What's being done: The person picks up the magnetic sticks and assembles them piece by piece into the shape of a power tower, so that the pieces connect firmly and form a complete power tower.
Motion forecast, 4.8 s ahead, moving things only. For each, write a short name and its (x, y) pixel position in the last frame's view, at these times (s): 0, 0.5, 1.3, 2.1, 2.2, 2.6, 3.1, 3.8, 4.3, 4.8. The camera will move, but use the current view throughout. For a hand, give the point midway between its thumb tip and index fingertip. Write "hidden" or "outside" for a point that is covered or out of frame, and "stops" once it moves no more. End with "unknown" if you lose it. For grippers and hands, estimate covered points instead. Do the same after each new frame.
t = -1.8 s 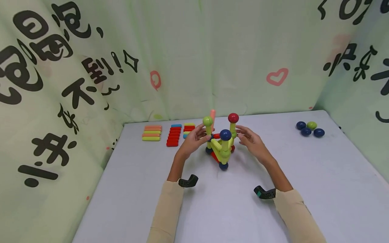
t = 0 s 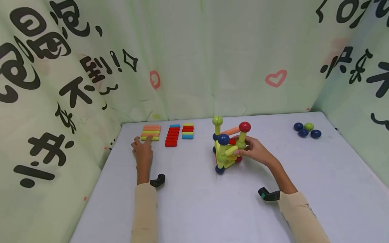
magnetic stick and ball tower: (229, 146) (229, 146) (222, 145) (222, 145) (222, 145) (222, 145) (223, 145) (228, 137) stops
long lime green stick: (150, 138) (150, 141) (206, 131) (215, 132) (214, 132) (215, 131) (216, 131) (227, 125) stops
long orange stick: (151, 135) (151, 135) (151, 135) (151, 135) (151, 135) (151, 135) (152, 136) (162, 132) (216, 136) (224, 136)
left hand: (157, 140) (157, 141) (211, 132) (216, 132) (214, 131) (178, 135) (158, 136) (170, 134) (220, 134) (229, 134)
right hand: (238, 144) (238, 157) (229, 162) (228, 162) (228, 162) (228, 160) (229, 160) (235, 150) stops

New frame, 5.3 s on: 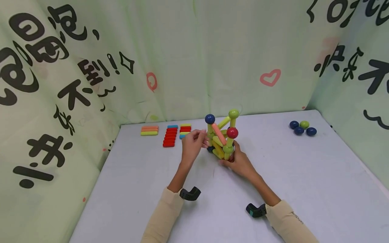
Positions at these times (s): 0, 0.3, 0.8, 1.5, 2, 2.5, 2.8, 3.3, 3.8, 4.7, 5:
long lime green stick: (223, 124) (223, 123) (222, 123) (222, 123) (222, 124) (222, 125) (221, 124) (224, 127) (226, 131) (224, 134) (224, 134)
short red stick: (168, 145) (170, 146) (171, 147) (207, 107) (217, 109) (221, 115) (221, 116) (223, 120) (226, 123) stops
short light blue stick: (182, 137) (182, 137) (182, 137) (182, 137) (182, 137) (182, 137) (182, 137) (182, 137) (192, 130) (212, 130) (213, 129)
left hand: (212, 132) (184, 141) (178, 147) (214, 109) (223, 111) (226, 116) (204, 117) (192, 137) (199, 132) (217, 129) (209, 128)
right hand: (231, 150) (231, 150) (231, 153) (235, 152) (240, 115) (238, 114) (235, 123) (238, 133) (235, 142) (233, 146) (233, 146)

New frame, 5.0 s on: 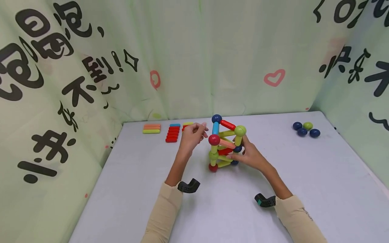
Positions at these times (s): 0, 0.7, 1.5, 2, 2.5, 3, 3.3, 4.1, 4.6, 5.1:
magnetic stick and ball tower: (226, 144) (225, 144) (222, 137) stops
long orange stick: (227, 144) (227, 144) (223, 137) stops
short light blue stick: (216, 128) (216, 129) (216, 120) stops
short red stick: (171, 140) (173, 141) (200, 113) (216, 120) (225, 128) stops
short red stick: (172, 138) (172, 138) (172, 138) (172, 138) (172, 138) (172, 138) (172, 138) (172, 139) (179, 135) (207, 103)
left hand: (212, 127) (179, 142) (206, 115) (222, 121) (228, 128) (196, 129) (180, 138) (180, 139) (187, 136) (213, 106)
right hand: (235, 146) (233, 158) (231, 152) (240, 138) (241, 129) (236, 142) (235, 155) stops

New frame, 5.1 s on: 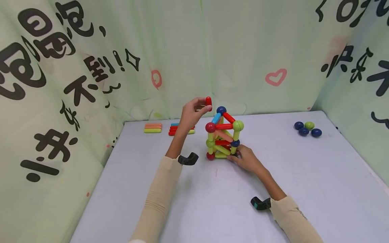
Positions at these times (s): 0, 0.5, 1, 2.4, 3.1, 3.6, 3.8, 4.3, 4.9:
short red stick: (208, 103) (222, 99) (222, 100) (222, 100) (222, 100) (222, 100) (223, 101) (223, 101) (227, 103)
short lime green stick: (191, 132) (191, 132) (191, 132) (202, 115) (211, 117) (211, 117) (211, 117) (211, 116) (206, 113)
short red stick: (172, 134) (172, 134) (172, 134) (172, 134) (172, 134) (175, 134) (175, 134) (179, 137) (210, 125)
left hand: (214, 105) (227, 101) (203, 120) (207, 115) (215, 114) (186, 129) (181, 133) (186, 137) (216, 124)

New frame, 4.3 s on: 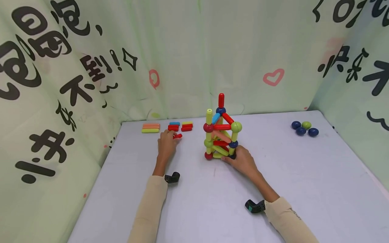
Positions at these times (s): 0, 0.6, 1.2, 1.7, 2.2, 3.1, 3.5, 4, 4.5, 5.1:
long orange stick: (222, 136) (216, 139) hidden hidden (211, 138) (218, 142) (222, 143) stops
short red stick: (222, 127) (217, 129) hidden hidden (210, 127) (216, 131) (220, 132) (220, 132) (222, 132) (225, 132)
short lime green stick: (209, 116) (204, 113) (201, 112) (201, 112) (201, 112) (203, 118) (207, 120) (208, 120) (208, 122) (212, 125)
short red stick: (177, 136) (209, 125) (224, 123) (223, 123) (223, 123) (231, 124) (237, 122) (237, 123) (238, 122) (240, 120)
dark blue ball: (301, 131) (301, 131) (301, 131) (301, 131) (288, 124) (264, 111) (231, 92) (223, 93) (222, 93) (217, 94)
left hand: (184, 136) (214, 124) (229, 124) (227, 124) (203, 118) (215, 127) (219, 128) (219, 128) (220, 131) (217, 128)
right hand: (230, 154) (227, 153) (224, 154) (226, 155) (291, 123) (265, 109) (237, 92) (228, 93) (268, 101) (316, 127)

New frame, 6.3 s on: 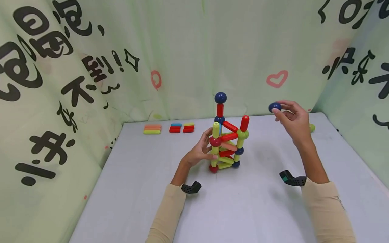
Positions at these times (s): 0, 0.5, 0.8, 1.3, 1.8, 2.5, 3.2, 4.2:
short red stick: (229, 137) (230, 138) (231, 138) (238, 133) (240, 131) (239, 128) hidden (240, 128)
short lime green stick: (216, 130) (218, 133) (219, 134) (230, 132) (232, 130) stops
short red stick: (244, 124) (244, 124) (245, 123) (247, 115) (246, 113) (246, 110) hidden (246, 110)
dark blue ball: (275, 108) (248, 110) (249, 111) (249, 103) (249, 101) stops
dark blue ball: (300, 127) (300, 127) (300, 127) (295, 129) (291, 131) (277, 113) (235, 114) (235, 117)
left hand: (221, 141) (224, 143) (225, 144) (231, 141) (231, 141) (230, 139) (230, 138) (189, 137)
right hand: (279, 108) (254, 110) (257, 109) (297, 115) (292, 130) (279, 112) (240, 114) (258, 126)

